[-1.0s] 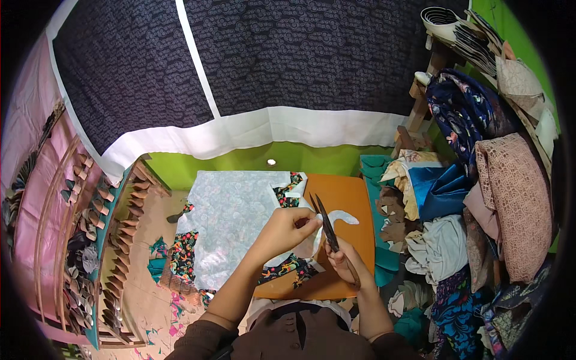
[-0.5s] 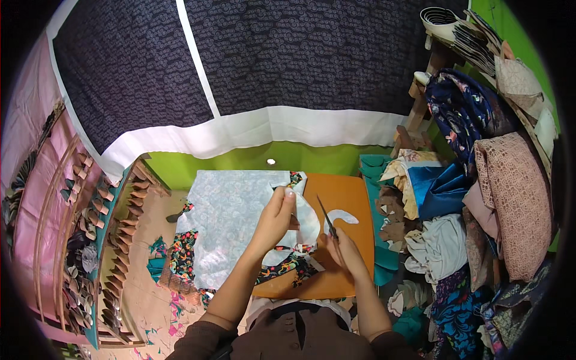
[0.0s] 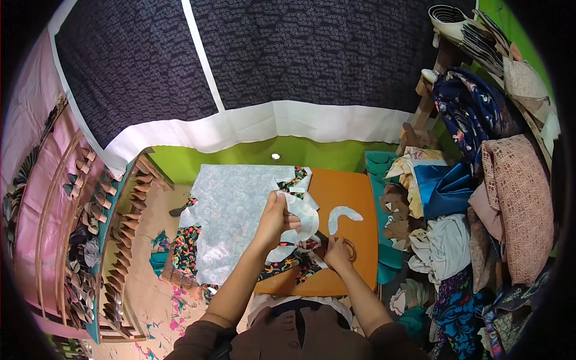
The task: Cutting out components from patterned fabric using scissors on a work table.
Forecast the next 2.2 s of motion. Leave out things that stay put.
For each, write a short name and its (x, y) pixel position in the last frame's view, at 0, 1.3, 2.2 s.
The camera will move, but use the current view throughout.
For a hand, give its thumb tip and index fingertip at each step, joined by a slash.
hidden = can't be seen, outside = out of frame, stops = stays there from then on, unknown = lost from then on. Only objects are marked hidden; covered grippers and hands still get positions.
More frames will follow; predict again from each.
large metal scissors: (332, 244) (325, 247) (326, 254)
curved white-backed fabric cutout: (306, 216) (294, 224) (329, 228)
left hand: (282, 194)/(287, 202) (276, 209)/(276, 209) (312, 221)/(312, 219)
right hand: (326, 249)/(334, 239) (327, 254)/(330, 242) (338, 232)/(337, 231)

